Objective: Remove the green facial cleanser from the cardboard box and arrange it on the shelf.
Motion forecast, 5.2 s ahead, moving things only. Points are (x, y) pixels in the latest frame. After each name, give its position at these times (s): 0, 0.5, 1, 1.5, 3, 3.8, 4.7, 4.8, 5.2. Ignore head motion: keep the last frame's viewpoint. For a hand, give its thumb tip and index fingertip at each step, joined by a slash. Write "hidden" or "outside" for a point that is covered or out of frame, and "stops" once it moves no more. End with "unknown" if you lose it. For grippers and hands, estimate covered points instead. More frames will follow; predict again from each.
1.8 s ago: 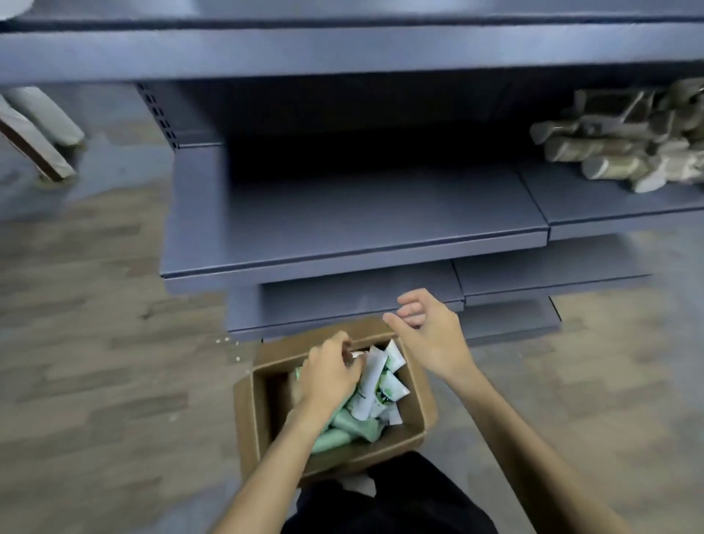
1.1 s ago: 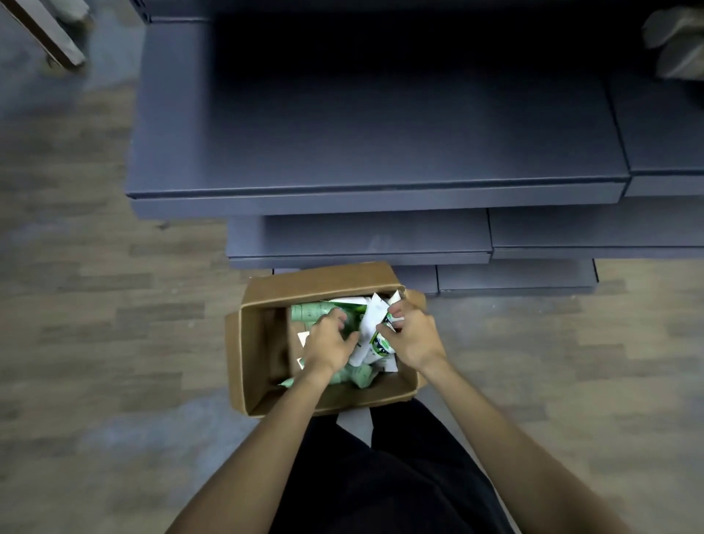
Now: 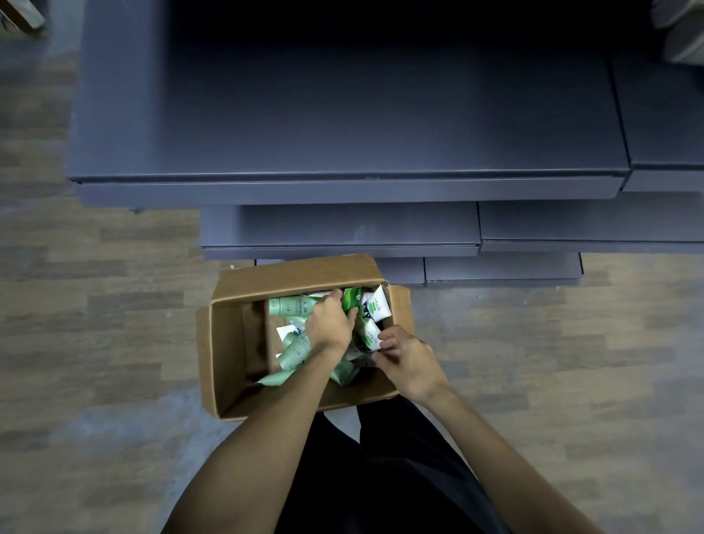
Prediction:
green facial cleanser tube with white cap: (352, 305) (339, 313) (281, 252) hidden hidden hidden hidden hidden hidden
left hand: (355, 306)/(343, 305) (341, 308)/(337, 300) (267, 259)/(250, 237) unknown
right hand: (376, 353)/(379, 338) (340, 347)/(350, 322) (280, 302)/(287, 272) unknown

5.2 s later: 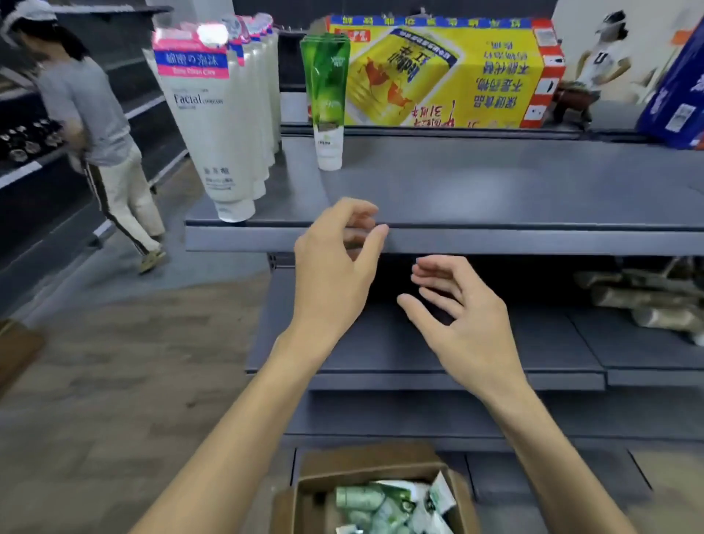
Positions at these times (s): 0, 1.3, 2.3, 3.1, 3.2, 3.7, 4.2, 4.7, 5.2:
green facial cleanser tube with white cap: (398, 493) (394, 493) (369, 461) (371, 368) (373, 330) (364, 136) (332, 126) (325, 108) (326, 105)
left hand: (381, 226)/(380, 214) (376, 487)/(372, 485) (369, 497)/(365, 472) (368, 401)/(367, 374) (371, 368)/(369, 340) (362, 208)/(362, 181) (335, 180)/(327, 155) (328, 158)/(323, 141) (325, 151)/(321, 134)
right hand: (402, 298)/(415, 265) (413, 505)/(409, 488) (375, 471)/(378, 457) (379, 370)/(383, 352) (382, 330)/(386, 311) (383, 141)/(391, 117) (342, 125)/(348, 112) (332, 104)/(336, 91) (329, 99)/(336, 89)

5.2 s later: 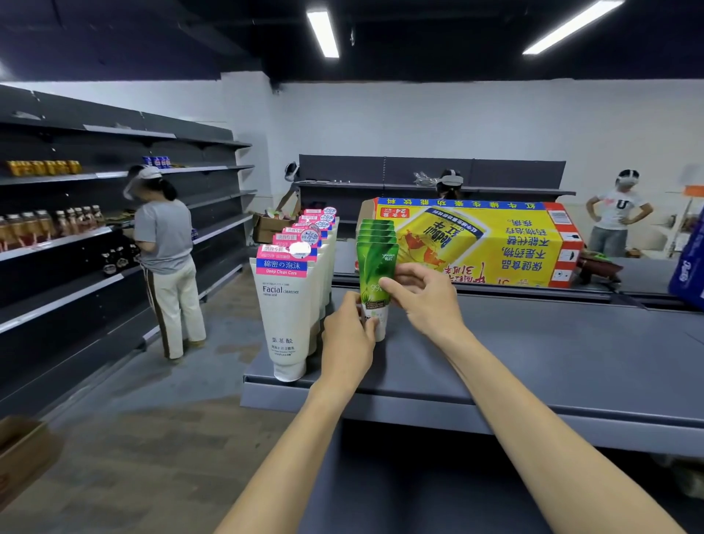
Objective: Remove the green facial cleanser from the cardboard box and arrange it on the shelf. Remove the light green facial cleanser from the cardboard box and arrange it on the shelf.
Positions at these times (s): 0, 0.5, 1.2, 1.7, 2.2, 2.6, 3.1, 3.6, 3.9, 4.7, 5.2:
light green facial cleanser tube: outside outside outside outside outside outside outside outside outside outside (501, 377)
left hand: (371, 317)/(369, 303) (371, 316)/(369, 303) (382, 320)/(368, 296) (424, 483)/(412, 454) outside outside outside outside outside outside (493, 438)/(490, 401)
right hand: (379, 280)/(385, 274) (379, 280)/(385, 274) (388, 285)/(402, 276) (441, 473)/(445, 445) outside outside outside outside outside outside (519, 378)/(517, 358)

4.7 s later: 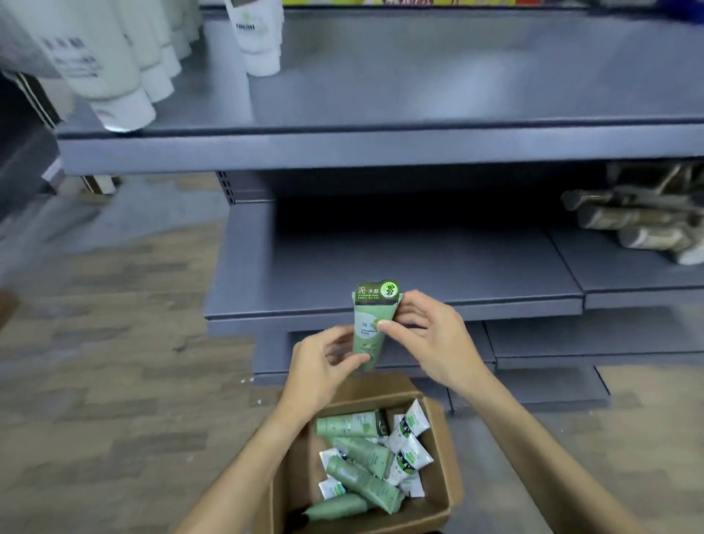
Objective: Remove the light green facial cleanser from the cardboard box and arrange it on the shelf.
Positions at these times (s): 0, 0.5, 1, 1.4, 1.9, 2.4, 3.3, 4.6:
light green facial cleanser tube: (373, 326) (423, 19) outside outside outside outside outside outside
left hand: (367, 358)/(364, 326) (403, 145)/(403, 94) (415, 29)/outside (381, 23)/(374, 3) outside outside outside outside
right hand: (380, 324)/(383, 311) (444, 13)/outside outside outside outside outside outside outside

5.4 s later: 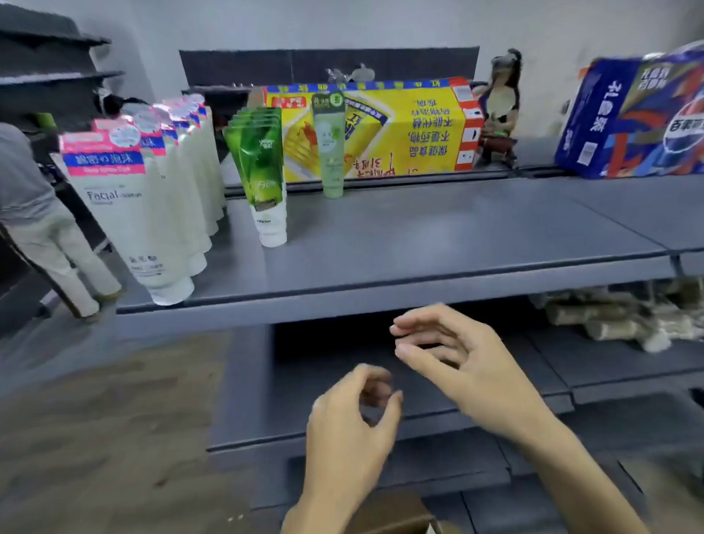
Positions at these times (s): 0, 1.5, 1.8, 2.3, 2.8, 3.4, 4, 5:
light green facial cleanser tube: hidden outside outside outside outside (378, 445) (386, 217) (341, 166)
left hand: (403, 397)/(398, 387) outside outside outside outside (387, 485)/(378, 456) (389, 278)/(384, 248) (346, 197)/(336, 185)
right hand: (401, 354)/(397, 334) outside outside outside outside (379, 446)/(389, 422) (390, 216)/(408, 192) (341, 158)/(352, 144)

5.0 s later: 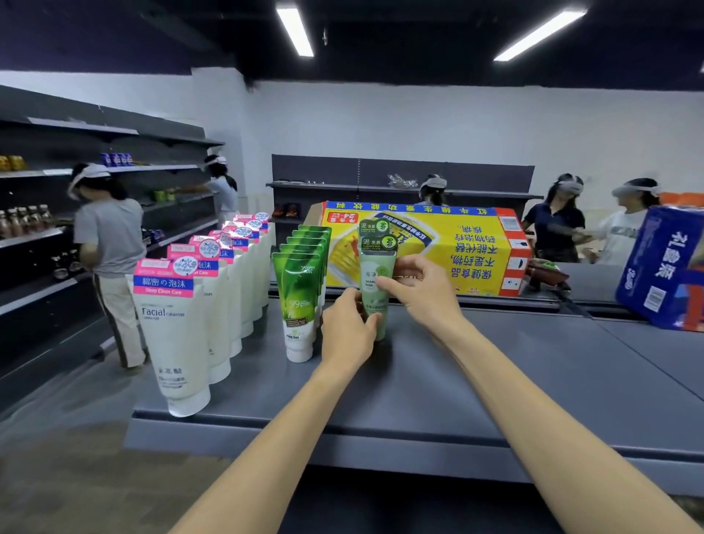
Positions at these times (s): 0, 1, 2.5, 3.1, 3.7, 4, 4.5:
light green facial cleanser tube: (376, 284) (374, 269) (372, 275) (372, 275) hidden hidden hidden
left hand: (378, 314)/(370, 300) (374, 297)/(368, 285) (390, 331)/(374, 306) outside outside outside outside
right hand: (377, 279)/(389, 267) (375, 266)/(389, 258) (382, 289)/(397, 271) outside/(394, 502) outside outside outside

